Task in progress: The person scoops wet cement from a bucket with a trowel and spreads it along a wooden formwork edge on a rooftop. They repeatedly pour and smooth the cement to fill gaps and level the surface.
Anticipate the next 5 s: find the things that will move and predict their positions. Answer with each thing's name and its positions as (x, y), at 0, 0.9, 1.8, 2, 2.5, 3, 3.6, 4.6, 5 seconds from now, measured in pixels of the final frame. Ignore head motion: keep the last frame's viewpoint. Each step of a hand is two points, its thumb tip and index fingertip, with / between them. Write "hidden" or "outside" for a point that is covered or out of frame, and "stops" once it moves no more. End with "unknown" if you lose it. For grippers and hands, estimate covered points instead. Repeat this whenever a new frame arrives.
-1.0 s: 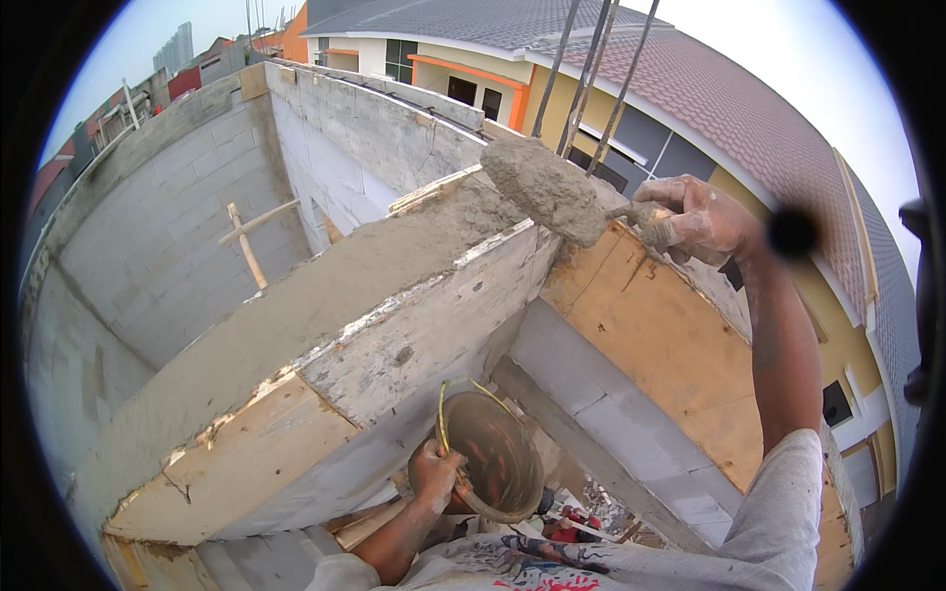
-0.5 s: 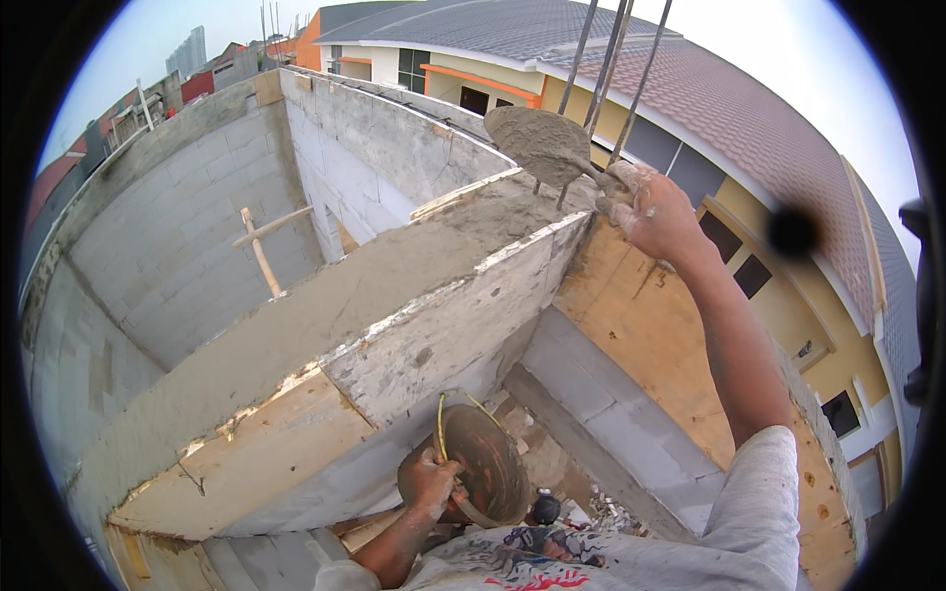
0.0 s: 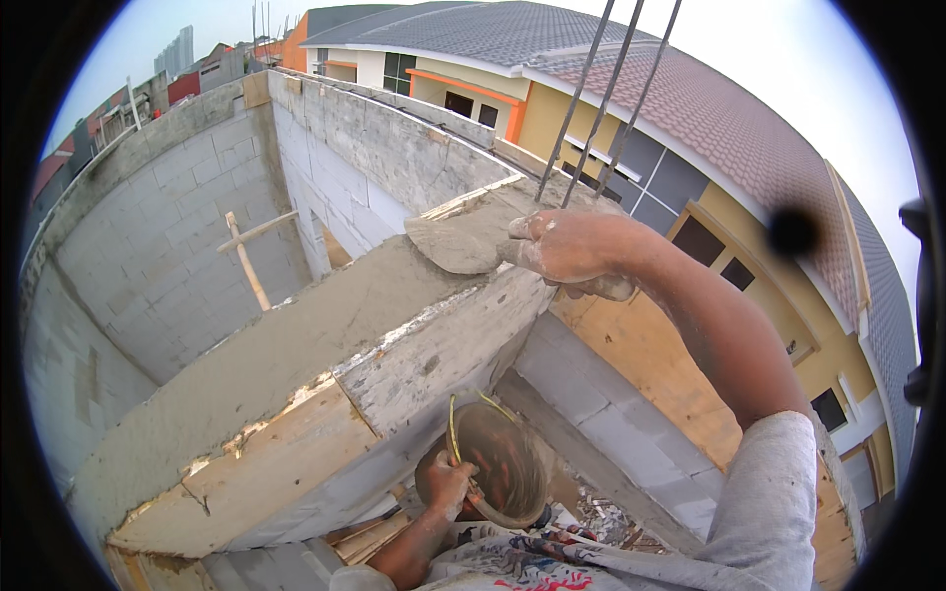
cement trowel with rounded blade: (476, 247) (435, 303) (583, 454) (566, 443) (513, 454) (513, 486) (551, 431) (543, 427) (553, 421)
cement bucket with yellow handle: (492, 462) (486, 466) (515, 453) (532, 449) (537, 441) (559, 455) (555, 450) (561, 444) (563, 444)
left hand: (472, 466)/(465, 462) (474, 466)/(465, 465) (469, 446)/(472, 432) (492, 440)/(492, 427) (488, 435)/(481, 423) (519, 449)/(514, 434) (507, 443)/(492, 436) (526, 444)/(511, 445) (525, 447)/(505, 449)
right hand: (536, 255)/(532, 252) (530, 310)/(528, 302) (608, 493)/(609, 479) (591, 482)/(589, 467) (546, 516)/(539, 507) (542, 510)/(532, 479) (559, 493)/(561, 464) (537, 484)/(538, 474) (544, 484)/(545, 473)

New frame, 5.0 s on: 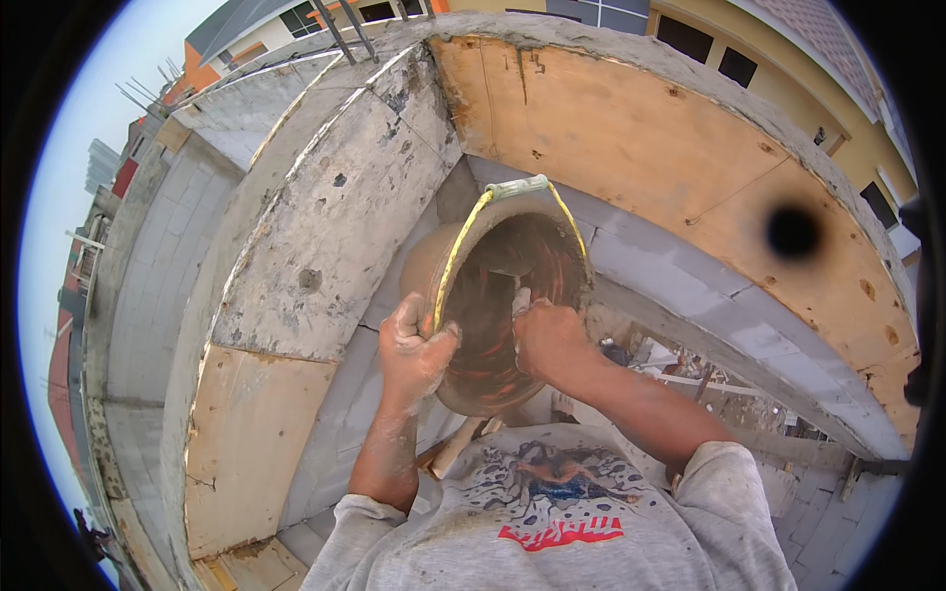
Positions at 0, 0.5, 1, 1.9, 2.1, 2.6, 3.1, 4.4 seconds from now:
cement trowel with rounded blade: (513, 275) (534, 254) (527, 324) (443, 355) (466, 328) (509, 120) (402, 9) (596, 34)
cement bucket with yellow handle: (498, 306) (505, 317) (527, 347) (466, 314) (470, 323) (474, 370) (469, 401) (475, 381)
left hand: (450, 325)/(421, 336) (466, 320)/(441, 324) (501, 329)/(475, 323) (404, 354)/(374, 354) (411, 345)/(391, 349) (456, 371)/(451, 369) (453, 415)/(447, 414) (462, 390)/(458, 386)
right hand: (527, 353)/(528, 338) (554, 299)/(554, 284) (559, 354)/(550, 346) (476, 364)/(485, 372) (515, 353)/(520, 353) (618, 173)/(597, 151) (480, 38)/(467, 11) (651, 12)/(686, 43)

